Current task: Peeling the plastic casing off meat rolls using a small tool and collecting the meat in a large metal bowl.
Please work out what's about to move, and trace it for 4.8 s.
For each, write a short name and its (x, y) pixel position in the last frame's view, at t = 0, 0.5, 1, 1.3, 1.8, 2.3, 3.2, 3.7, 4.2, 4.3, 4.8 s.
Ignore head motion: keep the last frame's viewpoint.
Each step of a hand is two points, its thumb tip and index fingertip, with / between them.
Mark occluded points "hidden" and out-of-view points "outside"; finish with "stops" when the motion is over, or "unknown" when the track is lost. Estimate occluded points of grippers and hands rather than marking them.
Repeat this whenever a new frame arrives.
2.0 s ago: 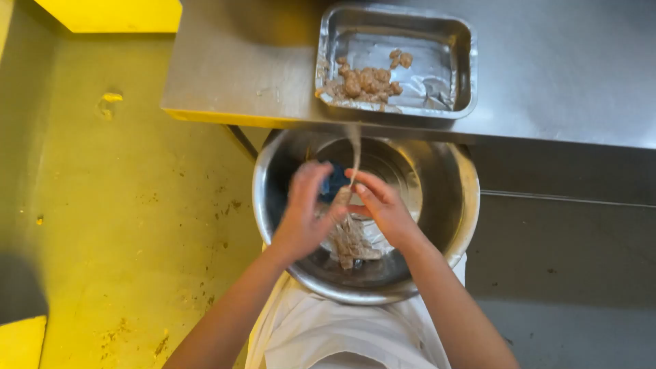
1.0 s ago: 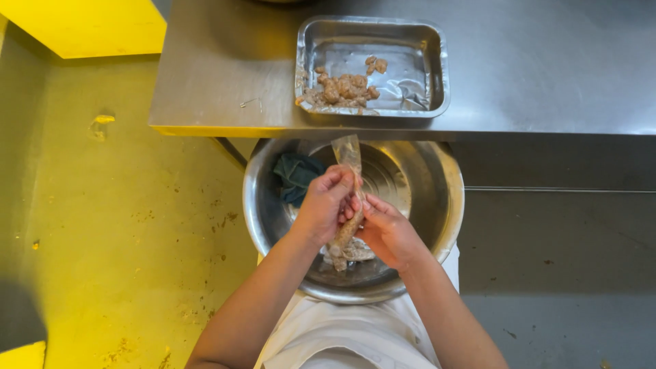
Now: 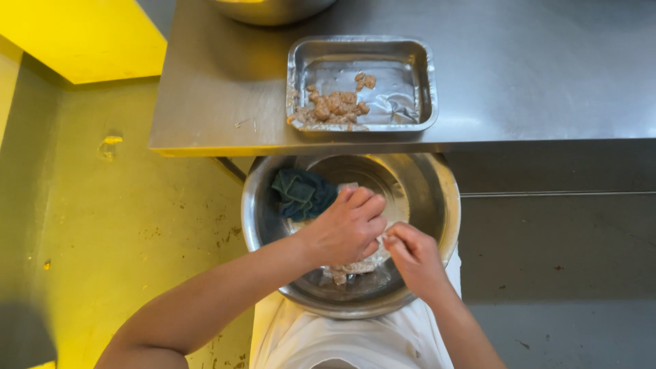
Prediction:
blue cloth: (303, 193) (303, 193) (303, 193) (303, 193) (303, 193) (303, 193) (303, 193) (303, 193) (303, 193) (288, 192) (356, 221)
meat roll in plastic casing: (386, 239) (408, 224) (346, 227) (338, 241) (363, 215) (363, 212) (366, 244) (353, 263) (354, 262) (354, 258) (354, 227)
left hand: (375, 239)/(373, 229) (300, 157)/(315, 127) (336, 208)/(341, 216) (286, 154)/(286, 151) (287, 155)/(276, 129) (363, 204)/(367, 197) (359, 240)/(360, 240) (350, 260)/(350, 254) (350, 225)/(348, 223) (337, 209)/(339, 199) (357, 218)/(356, 220)
right hand: (389, 237)/(385, 249) (408, 225)/(407, 227) (359, 212)/(355, 213) (353, 231)/(352, 230) (386, 210)/(383, 209) (376, 205)/(374, 202) (367, 242)/(362, 239) (354, 259)/(358, 251) (356, 243)/(350, 245) (357, 237)/(350, 238) (359, 227)/(354, 227)

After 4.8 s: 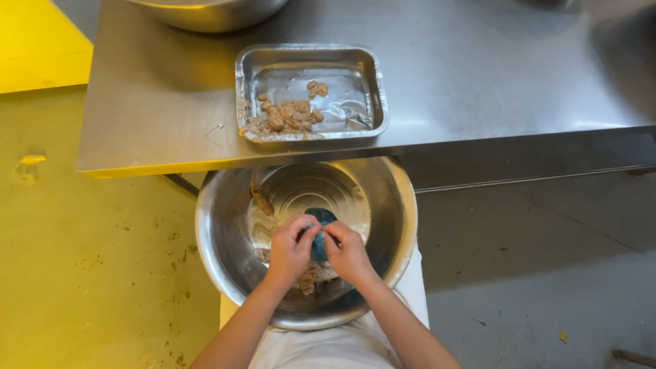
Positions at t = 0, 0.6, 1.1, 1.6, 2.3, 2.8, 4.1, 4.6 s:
blue cloth: (320, 232) (304, 217) stops
meat roll in plastic casing: hidden (314, 259) (312, 244) (319, 229) (327, 251) (339, 269) (336, 269) (333, 276)
left hand: (320, 225)/(320, 226) (301, 251)/(323, 233) (301, 248)/(294, 247) (327, 212)/(330, 225) (291, 235)/(304, 229) (328, 274)/(332, 271) (338, 254)/(345, 272) (330, 257)/(333, 272)
right hand: (323, 233)/(318, 233) (321, 249)/(318, 247) (316, 238)/(316, 235) (322, 233)/(318, 232) (327, 253)/(325, 264) (343, 272)/(342, 280) (332, 247)/(334, 255) (332, 271)/(333, 275)

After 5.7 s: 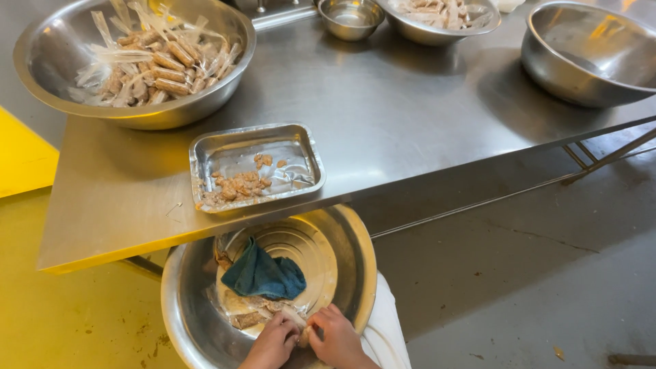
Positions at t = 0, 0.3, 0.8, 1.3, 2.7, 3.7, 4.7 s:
blue cloth: (262, 275) (262, 275) (262, 275) (262, 275) (262, 275) (280, 285) (290, 303)
meat roll in plastic casing: (297, 323) (297, 322) (303, 310) (304, 316) (302, 328) (290, 299) hidden
left hand: (297, 334)/(296, 336) (298, 333)/(297, 334) (298, 318)/(299, 307) (302, 320)/(302, 311) (296, 328)/(296, 331) (290, 309)/(286, 289) (295, 268)/(303, 260)
right hand: (311, 329)/(311, 329) (310, 329)/(309, 326) (307, 304)/(305, 304) (308, 314)/(307, 314) (302, 329)/(300, 335) (299, 299)/(300, 308) (333, 309)/(327, 296)

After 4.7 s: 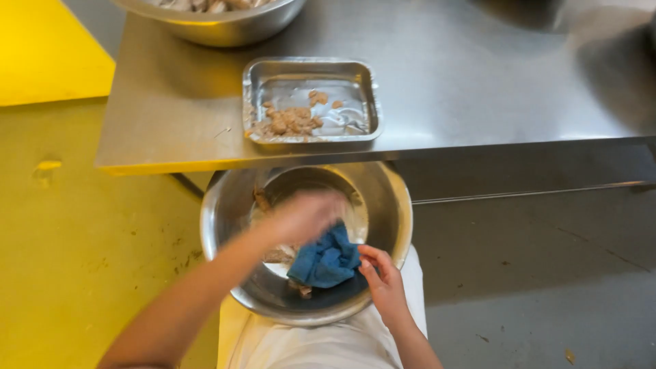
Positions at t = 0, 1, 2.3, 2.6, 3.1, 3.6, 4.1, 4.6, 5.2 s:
meat roll in plastic casing: hidden (350, 246) (351, 278) (355, 287) (391, 258) (393, 258) (333, 232) (311, 276) (337, 226)
left hand: (337, 214)/(345, 208) (344, 259)/(352, 239) (344, 265)/(359, 250) (347, 275)/(356, 251) (395, 255)/(382, 246) (339, 189)/(342, 149) (345, 254)/(351, 270) (267, 174)/(267, 162) (276, 194)/(287, 193)
right hand: (364, 262)/(360, 248) (358, 224)/(352, 218) (340, 254)/(335, 261) (346, 259)/(335, 264) (392, 255)/(389, 265) (393, 255)/(383, 261) (351, 232)/(345, 228) (328, 259)/(326, 262) (359, 214)/(355, 213)

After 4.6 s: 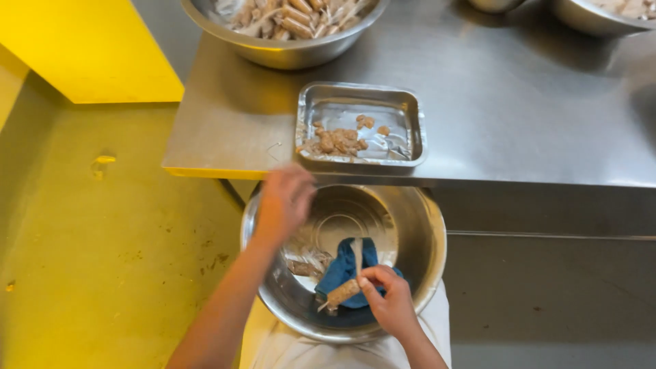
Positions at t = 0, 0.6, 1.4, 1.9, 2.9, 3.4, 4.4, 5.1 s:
blue cloth: (348, 270) (348, 270) (348, 270) (348, 270) (348, 270) (375, 278) (390, 253) (390, 253)
meat roll in plastic casing: (343, 293) (373, 247) (383, 281) (376, 283) (371, 299) (408, 283) hidden hidden
left hand: (313, 189)/(315, 179) (320, 209)/(331, 210) (279, 141)/(276, 120) (375, 283)/(377, 279) (371, 293)/(368, 294) (380, 273)/(376, 270) (339, 223)/(348, 214) (345, 219)/(352, 235)
right hand: (361, 279)/(359, 281) (397, 238)/(393, 236) (401, 274)/(397, 275) (377, 280)/(373, 279) (366, 300)/(363, 300) (414, 266)/(409, 263) (347, 276)/(343, 274) (346, 248)/(341, 247)

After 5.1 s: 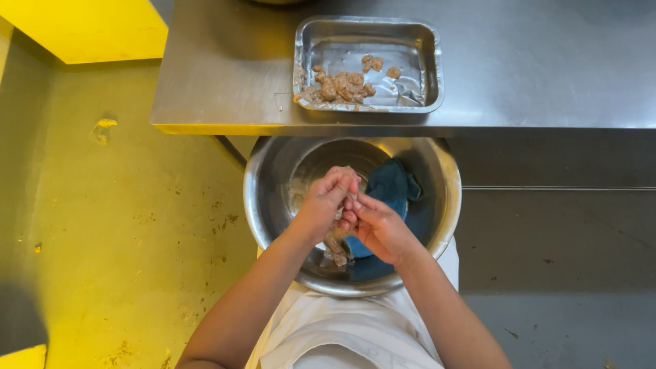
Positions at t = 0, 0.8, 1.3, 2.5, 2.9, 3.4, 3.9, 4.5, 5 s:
meat roll in plastic casing: (339, 217) (373, 249) (428, 229) (387, 237) (386, 237) (376, 222) (382, 232) (376, 250) (401, 253)
left hand: (349, 172)/(357, 190) (368, 232)/(381, 212) (397, 206)/(396, 194) (266, 144)/(278, 114) (293, 131)/(305, 91) (379, 227)/(384, 240) (377, 232)/(379, 225) (372, 252)/(372, 248) (402, 228)/(398, 231)
right hand: (351, 203)/(346, 202) (366, 220)/(355, 226) (431, 231)/(419, 238) (390, 228)/(381, 227) (387, 235)/(376, 235) (377, 226)/(370, 215) (382, 229)/(380, 228) (377, 248)/(381, 242) (399, 241)/(388, 239)

